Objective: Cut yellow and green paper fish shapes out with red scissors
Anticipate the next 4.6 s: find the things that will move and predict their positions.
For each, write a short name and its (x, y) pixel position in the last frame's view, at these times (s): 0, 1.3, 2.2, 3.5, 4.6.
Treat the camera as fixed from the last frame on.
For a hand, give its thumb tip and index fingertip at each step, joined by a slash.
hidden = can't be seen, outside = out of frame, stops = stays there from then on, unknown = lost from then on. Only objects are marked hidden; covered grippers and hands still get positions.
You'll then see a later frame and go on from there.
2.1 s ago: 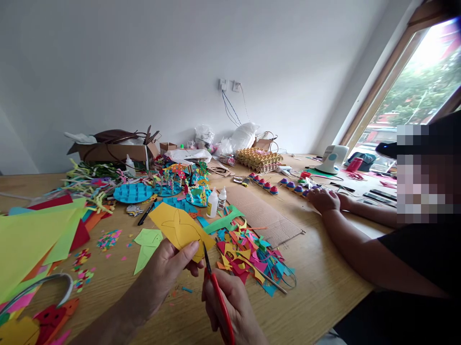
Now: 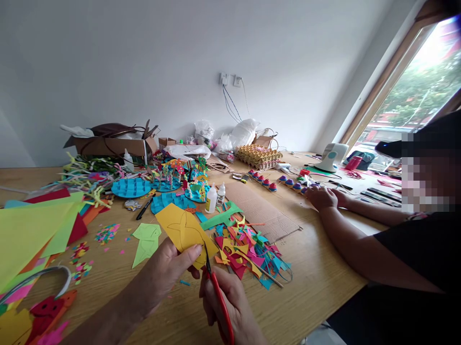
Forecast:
yellow paper with fish outline: (184, 231) (185, 232) (186, 235) (187, 237) (189, 238)
left hand: (205, 245)/(205, 251) (205, 247)/(204, 254) (200, 253)/(206, 254) (205, 249)/(206, 257) (204, 246)/(213, 251)
right hand: (205, 273)/(201, 302) (209, 273)/(203, 301) (208, 279)/(208, 309) stops

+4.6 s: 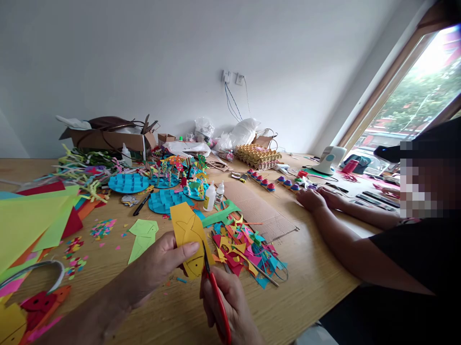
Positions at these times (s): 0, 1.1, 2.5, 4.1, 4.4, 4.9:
yellow paper with fish outline: (188, 236) (190, 243) (193, 244) (192, 249) stops

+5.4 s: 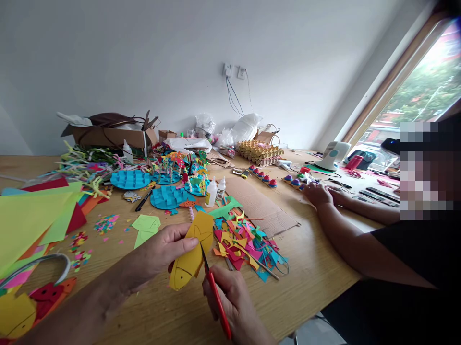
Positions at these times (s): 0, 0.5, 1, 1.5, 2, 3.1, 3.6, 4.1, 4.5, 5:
yellow paper with fish outline: (194, 248) (193, 248) (188, 239) (181, 228) (176, 219) (192, 222) (186, 224) (188, 225) stops
red-handled scissors: (214, 287) (212, 294) (204, 294) (201, 279) (191, 265) (201, 260) (199, 266) stops
left hand: (203, 241)/(209, 235) (203, 235)/(210, 225) (196, 225)/(200, 211) (187, 215)/(189, 200) (178, 208)/(178, 198) (188, 213)/(193, 210) (185, 212)/(189, 211) (186, 215)/(193, 214) (188, 216)/(196, 218) (189, 216)/(197, 217)
right hand: (201, 277)/(210, 302) (203, 275)/(193, 301) (199, 270)/(181, 301) (189, 259)/(177, 281) (178, 243)/(169, 266) (187, 234)/(179, 259) (182, 239)/(174, 261) (185, 236)/(179, 257) (186, 239)/(182, 261) (180, 242)/(182, 262)

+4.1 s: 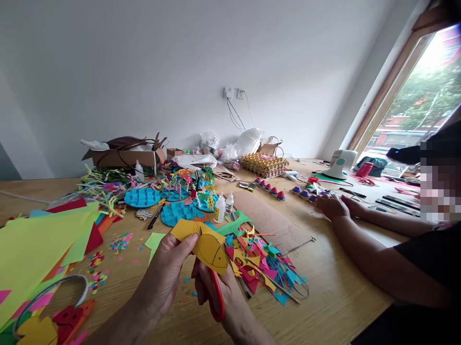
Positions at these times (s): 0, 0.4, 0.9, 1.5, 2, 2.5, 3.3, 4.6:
yellow paper with fish outline: (203, 243) (205, 245) (205, 245) (206, 246) (206, 247) (205, 252) (202, 255) (208, 275)
red-handled scissors: (214, 285) (214, 284) (214, 284) (214, 284) (214, 285) (215, 291) (217, 298) hidden
left hand: (201, 234)/(207, 232) (203, 234)/(211, 236) (204, 235)/(211, 235) (203, 234)/(209, 238) (203, 234)/(210, 235) (206, 238)/(210, 239) (204, 235)/(207, 236) (218, 250)/(216, 253)
right hand: (201, 254)/(196, 277) (203, 258)/(199, 281) (197, 261)/(199, 282) (198, 261)/(201, 277) (200, 260)/(203, 284) (197, 267)/(199, 286) (198, 266)/(199, 288) unknown

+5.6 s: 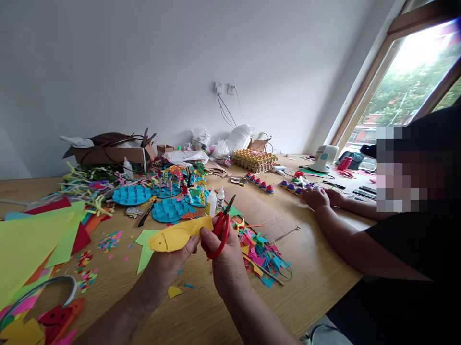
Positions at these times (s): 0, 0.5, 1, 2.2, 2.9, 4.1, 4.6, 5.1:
yellow paper with fish outline: (180, 235) (173, 227) (160, 224) (164, 226) (167, 227) (171, 227) stops
red-handled scissors: (221, 228) (218, 230) (198, 276) (208, 268) (204, 271) (207, 271) stops
left hand: (200, 235)/(200, 240) (194, 232)/(193, 243) (184, 225)/(184, 240) (184, 227)/(185, 238) (187, 230)/(192, 235) (193, 230)/(197, 241) stops
right hand: (204, 228)/(211, 225) (202, 230)/(206, 231) (184, 266)/(193, 288) (195, 257)/(201, 275) (192, 262)/(200, 280) (195, 263)/(200, 284) (197, 265)/(207, 287) (197, 265)/(207, 288)

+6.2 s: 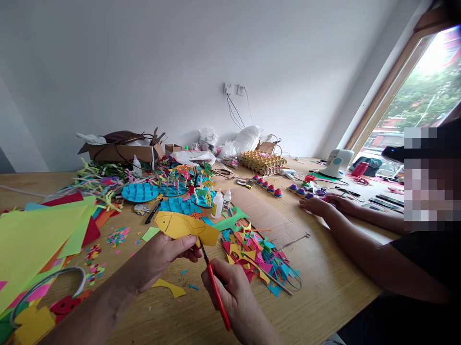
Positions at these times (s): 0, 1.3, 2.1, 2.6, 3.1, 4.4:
yellow paper with fish outline: (185, 227) (188, 227) (179, 256) (188, 255) (191, 257) (197, 264)
left hand: (198, 237)/(202, 244) (196, 229)/(202, 233) (191, 244)/(189, 256) (203, 234)/(199, 241) (206, 235)/(203, 243) (210, 238)/(207, 247)

